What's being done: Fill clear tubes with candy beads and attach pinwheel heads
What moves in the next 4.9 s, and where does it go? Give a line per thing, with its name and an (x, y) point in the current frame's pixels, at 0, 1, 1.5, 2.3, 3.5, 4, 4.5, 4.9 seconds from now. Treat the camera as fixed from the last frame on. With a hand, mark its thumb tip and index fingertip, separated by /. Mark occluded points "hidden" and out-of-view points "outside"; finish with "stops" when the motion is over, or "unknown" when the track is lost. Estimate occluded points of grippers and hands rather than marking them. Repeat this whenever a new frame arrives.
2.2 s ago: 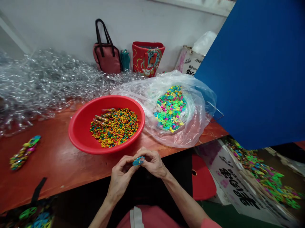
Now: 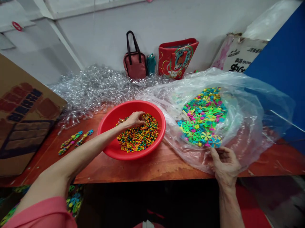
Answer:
clear candy tube: (139, 120) (139, 120) (143, 127) (140, 167) (150, 180) (152, 173) (151, 172) (152, 179)
blue pinwheel head with yellow cap: (214, 144) (217, 147) (191, 140) (150, 144) (158, 150) (159, 152) (162, 154) (163, 155)
left hand: (144, 123)/(146, 117) (145, 124)/(146, 123) (150, 129)/(151, 128) (139, 169)/(151, 164) (150, 174)/(161, 177) (156, 183)/(159, 169) (160, 189)/(157, 167) (148, 169)/(165, 178)
right hand: (210, 147)/(215, 148) (209, 148)/(208, 145) (186, 144)/(187, 142) (144, 154)/(146, 149) (158, 161)/(160, 144) (157, 160)/(158, 147) (158, 165)/(159, 151) (157, 163)/(160, 155)

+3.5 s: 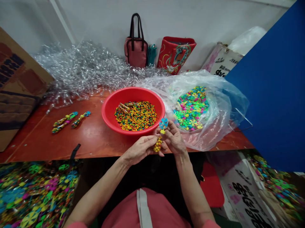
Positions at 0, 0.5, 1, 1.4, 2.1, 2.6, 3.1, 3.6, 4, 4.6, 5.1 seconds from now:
clear candy tube: (158, 144) (159, 142) (157, 142) (159, 146) (159, 138) (161, 141) (161, 145) (162, 145) (160, 153) (142, 120) (143, 110)
blue pinwheel head with yellow cap: (163, 125) (164, 127) (167, 128) (167, 129) (166, 124) (168, 127) (165, 123) (169, 126) (208, 116) (198, 125) (173, 120)
left hand: (161, 138)/(166, 143) (163, 145)/(162, 140) (165, 150)/(160, 139) (157, 137)/(167, 145) (163, 139)/(163, 137) (166, 143)/(166, 141) (167, 142)/(167, 141) (169, 142)/(171, 142) (171, 151)/(169, 152) (145, 120)/(145, 123) (151, 111)/(149, 109)
right hand: (165, 131)/(163, 122) (164, 131)/(162, 124) (164, 134)/(163, 126) (163, 134)/(163, 130) (164, 128)/(166, 123) (165, 131)/(168, 126) (169, 130)/(164, 121) (171, 131)/(170, 121) (206, 121)/(194, 122) (196, 128)/(195, 126) (174, 123)/(174, 120)

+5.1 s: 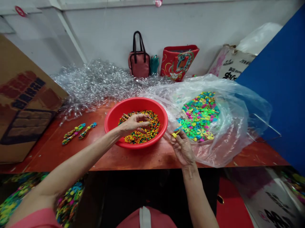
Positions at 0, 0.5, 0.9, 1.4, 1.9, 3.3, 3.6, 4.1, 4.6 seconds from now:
clear candy tube: (145, 120) (158, 151) (160, 156) (162, 156) (163, 156) (64, 147) stops
blue pinwheel head with yellow cap: (177, 131) (167, 128) (168, 135) (168, 135) (168, 143) (78, 140) stops
clear candy tube: hidden hidden hidden hidden hidden (129, 115) (137, 114) (140, 113) (144, 115)
left hand: (151, 123)/(150, 120) (159, 152)/(161, 154) (160, 156)/(164, 158) (164, 160)/(166, 156) (170, 166)/(165, 157) (130, 117)/(131, 116) (138, 115)/(139, 115) (141, 116)/(143, 113) (147, 118)/(146, 116)
right hand: (176, 136)/(177, 132) (163, 137)/(165, 131) (163, 145)/(166, 139) (173, 145)/(165, 137) (161, 150)/(165, 139) (195, 137)/(193, 138) (195, 136)/(193, 136) (195, 136)/(194, 133) (194, 135)/(193, 135)

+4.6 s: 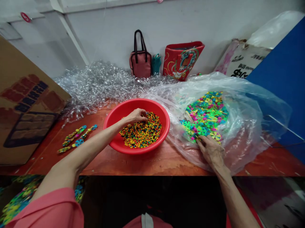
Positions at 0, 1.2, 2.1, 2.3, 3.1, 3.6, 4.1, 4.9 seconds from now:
clear candy tube: (144, 117) (159, 165) (165, 181) (162, 173) (167, 179) (123, 167) (76, 146) (76, 146)
blue pinwheel head with yellow cap: (200, 135) (170, 141) (167, 159) (166, 158) (162, 162) (114, 160) hidden hidden
clear candy tube: hidden hidden hidden hidden hidden hidden (124, 122) (140, 115)
green pinwheel head with pink cap: hidden hidden hidden hidden hidden hidden (212, 134) (212, 147)
left hand: (148, 120)/(146, 118) (160, 163)/(167, 164) (170, 179)/(173, 181) (172, 178)/(164, 174) (174, 184)/(172, 180) (123, 169)/(122, 164) (118, 120)/(120, 115) (142, 118)/(145, 114)
right hand: (198, 139)/(197, 139) (164, 148)/(164, 146) (165, 165)/(166, 165) (165, 164)/(165, 163) (164, 169)/(165, 161) (195, 139)/(191, 138) (206, 134)/(208, 134) (205, 147)/(206, 146)

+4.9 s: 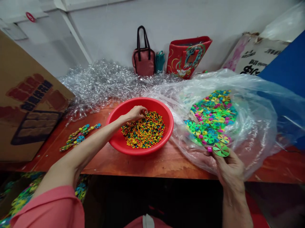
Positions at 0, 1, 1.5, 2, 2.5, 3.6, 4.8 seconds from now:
clear candy tube: (142, 114) (149, 118) (142, 124) (138, 124) (132, 139) (150, 167) (156, 173)
green pinwheel head with pink cap: (220, 149) (197, 152) (172, 138) (144, 118) (138, 123) (150, 153) (157, 167)
left hand: (144, 118)/(148, 113) (155, 123)/(155, 120) (149, 129)/(153, 124) (144, 131)/(149, 123) (137, 138)/(148, 137) (157, 177)/(157, 168) (167, 179)/(166, 176)
right hand: (212, 149)/(213, 148) (194, 149)/(193, 147) (171, 135)/(174, 130) (147, 121)/(150, 116) (143, 127)/(145, 124) (158, 154)/(163, 136) (159, 173)/(160, 159)

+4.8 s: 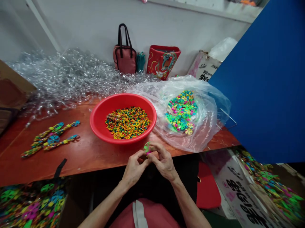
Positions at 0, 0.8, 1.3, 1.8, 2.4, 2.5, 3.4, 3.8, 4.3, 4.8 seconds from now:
clear candy tube: (145, 156) (32, 160) stops
green pinwheel head with pink cap: (147, 148) (52, 155) stops
clear candy tube: hidden (110, 119) (113, 115) (121, 111) (129, 108) (131, 109) (144, 142) (146, 144) (146, 143) (154, 153)
green pinwheel head with blue cap: hidden hidden (181, 121) (175, 119) (167, 117) (164, 115) (153, 122) (155, 124) (154, 131) (163, 139)
left hand: (155, 158)/(153, 157) (90, 126)/(91, 122) (111, 116)/(112, 120) (122, 113)/(124, 113) (133, 108)/(132, 108) (135, 112)/(134, 109) (148, 138)/(151, 144) (152, 141)/(153, 144) (154, 146)/(151, 143) (160, 157)/(159, 155)
right hand: (148, 155)/(148, 143) (169, 119)/(170, 117) (182, 118)/(183, 119) (175, 119)/(175, 118) (164, 118)/(164, 118) (160, 117)/(161, 115) (153, 125)/(150, 126) (153, 128)/(151, 129) (151, 135)/(150, 135) (159, 146)/(157, 146)

